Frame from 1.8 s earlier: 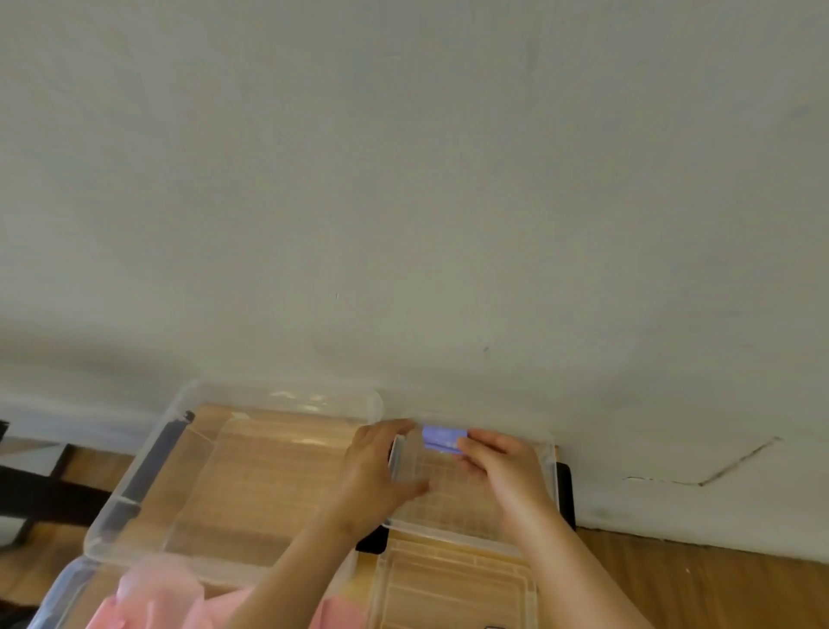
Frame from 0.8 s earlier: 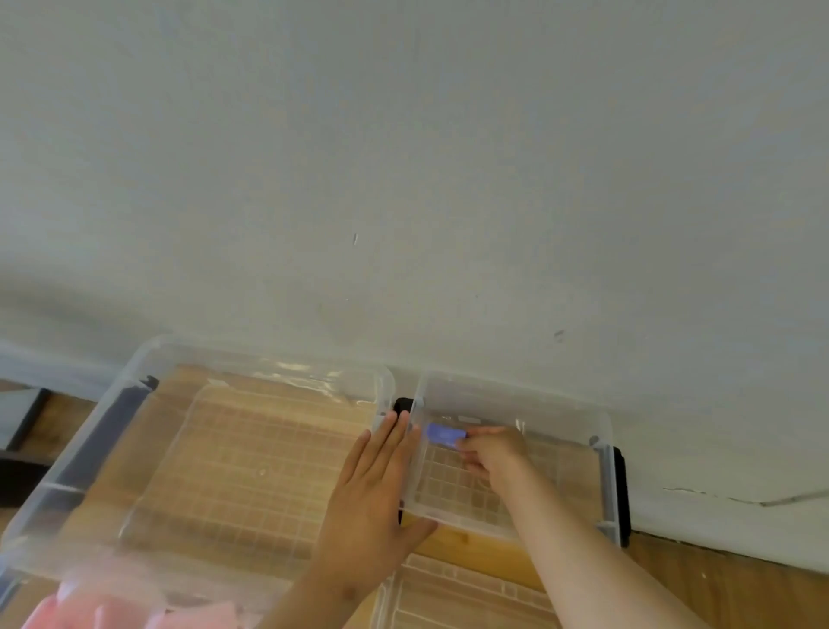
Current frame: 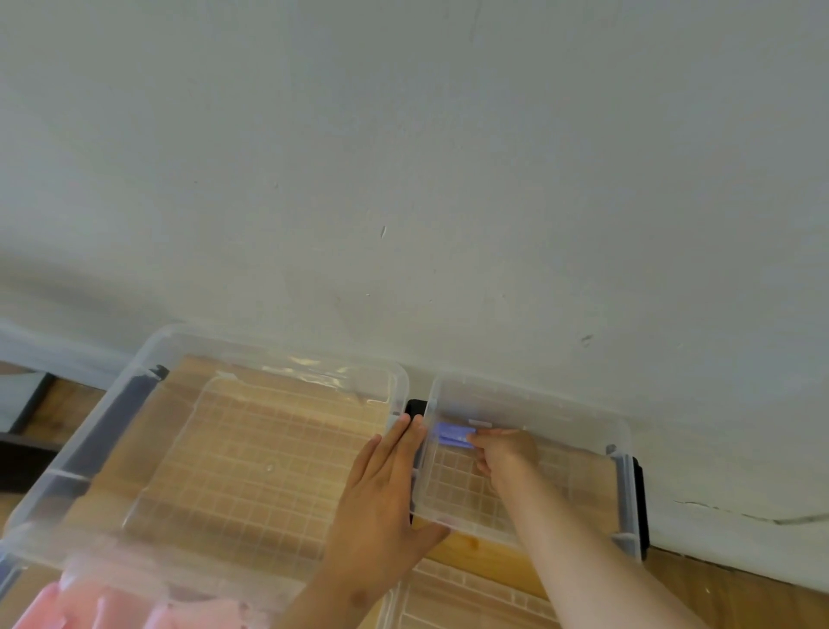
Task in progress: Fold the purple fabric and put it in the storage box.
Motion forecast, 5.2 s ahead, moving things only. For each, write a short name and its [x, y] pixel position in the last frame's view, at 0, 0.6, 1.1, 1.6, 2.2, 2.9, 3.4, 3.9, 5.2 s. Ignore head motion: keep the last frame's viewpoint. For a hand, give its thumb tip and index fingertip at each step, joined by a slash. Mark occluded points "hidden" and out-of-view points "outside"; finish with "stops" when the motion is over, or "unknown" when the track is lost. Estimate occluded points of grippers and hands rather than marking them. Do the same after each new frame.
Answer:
left hand: [459, 524]/[424, 420] [459, 522]/[424, 421] [457, 523]/[424, 418] [464, 521]/[426, 422] [456, 544]/[416, 442] outside outside outside unknown
right hand: [461, 441]/[468, 435] [469, 448]/[472, 444] [466, 449]/[472, 443] [470, 451]/[467, 438] [466, 463]/[466, 421] outside outside outside unknown

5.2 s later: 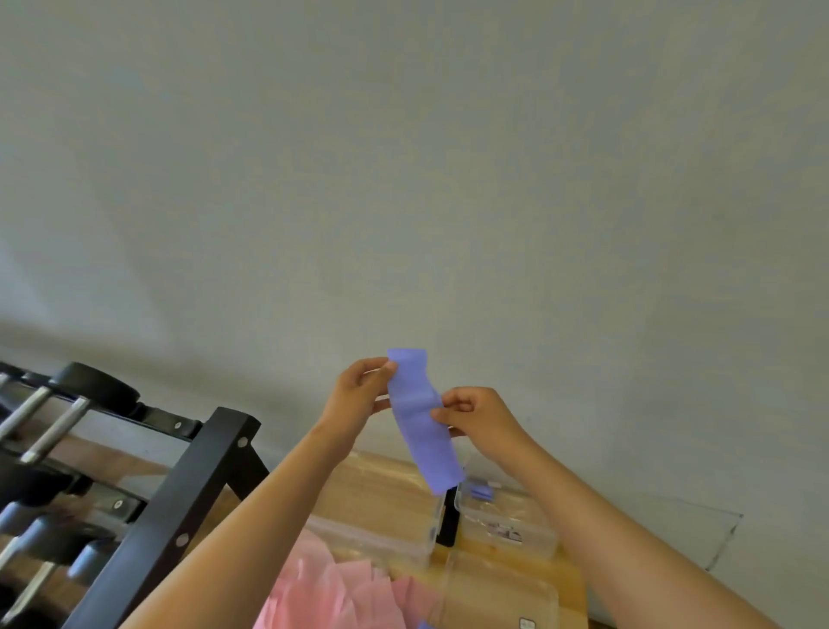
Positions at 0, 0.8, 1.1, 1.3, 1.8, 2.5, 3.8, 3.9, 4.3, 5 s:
purple fabric strip: [421, 418] [463, 363] [503, 340] [513, 328] [466, 362] [460, 322] [488, 347] [486, 348] [465, 351] [486, 371]
left hand: [394, 365]/[397, 368] [449, 348]/[454, 333] [463, 297]/[464, 293] [459, 254]/[465, 253] [460, 223]/[462, 213] [441, 205]/[442, 199] [447, 210]/[459, 208] [446, 203]/[464, 197] [436, 219]/[447, 208] [441, 223]/[451, 211]
right hand: [434, 414]/[434, 415] [476, 296]/[470, 304] [491, 280]/[515, 298] [515, 247]/[546, 291] [479, 223]/[481, 218] [468, 208]/[468, 195] [501, 212]/[490, 204] [502, 206]/[486, 197] [496, 210]/[475, 208] [495, 228]/[495, 221]

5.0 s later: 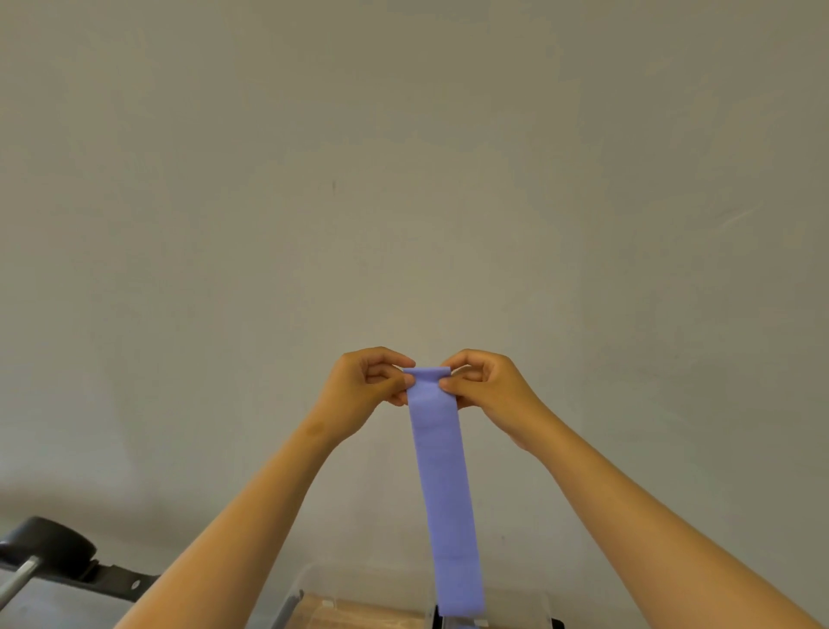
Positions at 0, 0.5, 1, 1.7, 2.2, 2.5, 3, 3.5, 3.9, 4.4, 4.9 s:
purple fabric strip: [444, 486] [441, 464] [423, 460] [442, 471] [430, 478] [441, 487] [449, 458] [433, 509] [463, 502] [462, 551] [461, 548]
left hand: [405, 378]/[411, 371] [404, 383]/[409, 384] [402, 366]/[414, 364] [419, 388]/[422, 375] [423, 389]/[424, 385] [424, 388]/[421, 396] [425, 406]/[432, 404] [432, 426]/[435, 423] [443, 446]/[442, 432] [445, 475]/[448, 464] [451, 470]/[450, 463]
right hand: [441, 381]/[440, 377] [440, 380]/[435, 373] [442, 367]/[439, 362] [444, 384]/[442, 379] [444, 388]/[439, 381] [440, 384]/[442, 388] [450, 401]/[447, 403] [458, 424]/[453, 420] [456, 445]/[455, 438] [456, 465]/[458, 459] [457, 476]/[455, 457]

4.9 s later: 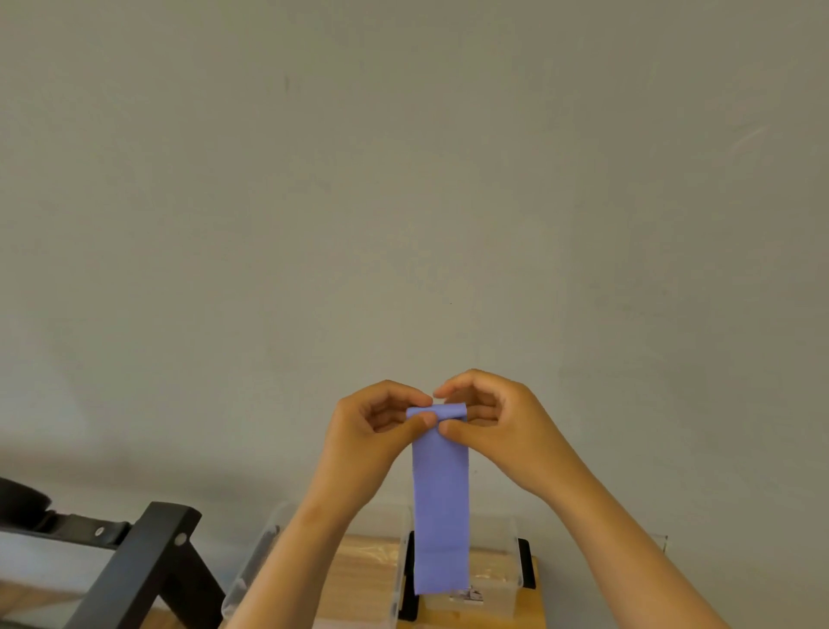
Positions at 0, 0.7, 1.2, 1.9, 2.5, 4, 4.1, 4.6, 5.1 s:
purple fabric strip: [442, 497] [445, 484] [448, 455] [437, 465] [434, 447] [352, 483] [337, 480] [320, 466] [349, 463]
left hand: [430, 415]/[429, 407] [429, 420]/[425, 402] [425, 417]/[426, 401] [424, 412]/[429, 407] [411, 427]/[412, 408] [330, 465]/[324, 442] [316, 454]/[308, 432] [300, 442]/[300, 421] [340, 444]/[343, 432]
right hand: [437, 422]/[436, 400] [441, 411]/[445, 406] [443, 414]/[442, 403] [443, 424]/[441, 408] [432, 418]/[433, 403] [367, 449]/[373, 433] [355, 444]/[364, 440] [335, 436]/[342, 413] [375, 450]/[359, 430]

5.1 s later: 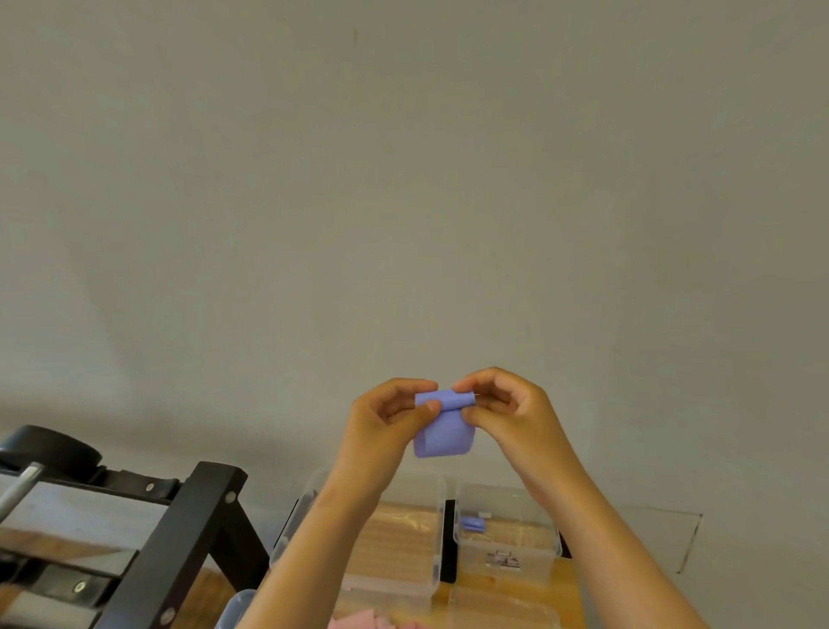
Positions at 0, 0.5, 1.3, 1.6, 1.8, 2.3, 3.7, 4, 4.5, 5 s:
purple fabric strip: [444, 421] [466, 416] [483, 412] [476, 401] [485, 392] [497, 396] stops
left hand: [433, 403]/[437, 391] [460, 419]/[450, 402] [474, 399]/[468, 386] [466, 385]/[462, 373] [472, 377]/[470, 359] [484, 373]/[491, 359] [483, 367]/[496, 371] [480, 367]/[480, 365] [473, 387]/[487, 364] [488, 403]/[488, 385]
right hand: [467, 410]/[456, 389] [474, 402]/[476, 389] [484, 381]/[488, 391] [493, 383]/[506, 365] [503, 375]/[509, 362] [515, 371]/[511, 368] [509, 369]/[514, 374] [506, 368]/[512, 376] [510, 372]/[515, 355] [501, 392]/[509, 365]

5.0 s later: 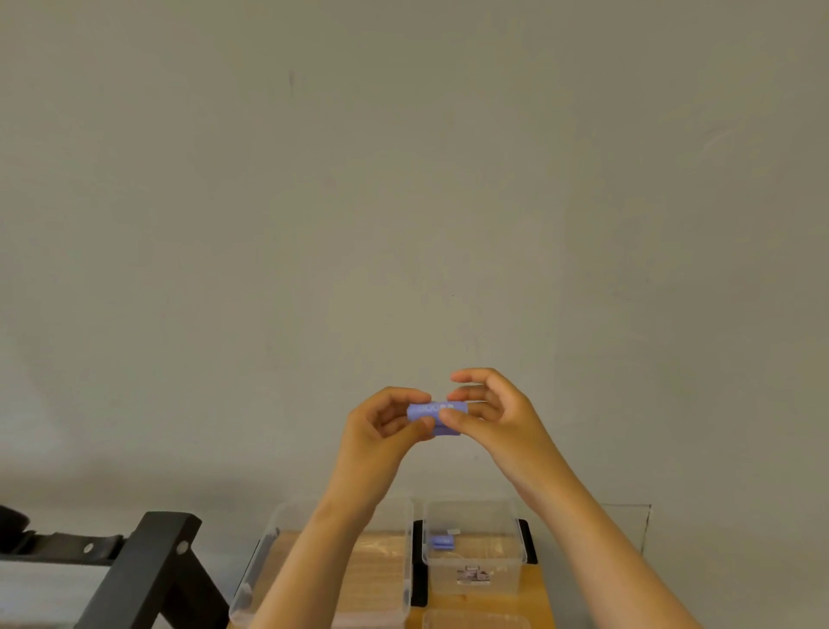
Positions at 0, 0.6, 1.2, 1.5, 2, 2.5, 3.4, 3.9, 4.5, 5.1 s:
purple fabric strip: [438, 415] [441, 419] [429, 414] [432, 415] [438, 424] [439, 460] [450, 539] [446, 550] stops
left hand: [430, 420]/[430, 404] [433, 418]/[436, 410] [437, 415]/[438, 405] [437, 418]/[426, 400] [435, 431]/[439, 424] [432, 456]/[437, 458] [429, 531]/[421, 513] [430, 530]/[427, 520] stops
right hand: [441, 409]/[447, 383] [444, 417]/[451, 401] [446, 411]/[448, 410] [459, 403]/[458, 403] [449, 421]/[451, 417] [445, 459]/[448, 451] [459, 546]/[458, 536] [453, 556]/[453, 551] [453, 555]/[461, 554] [457, 558]/[461, 554]

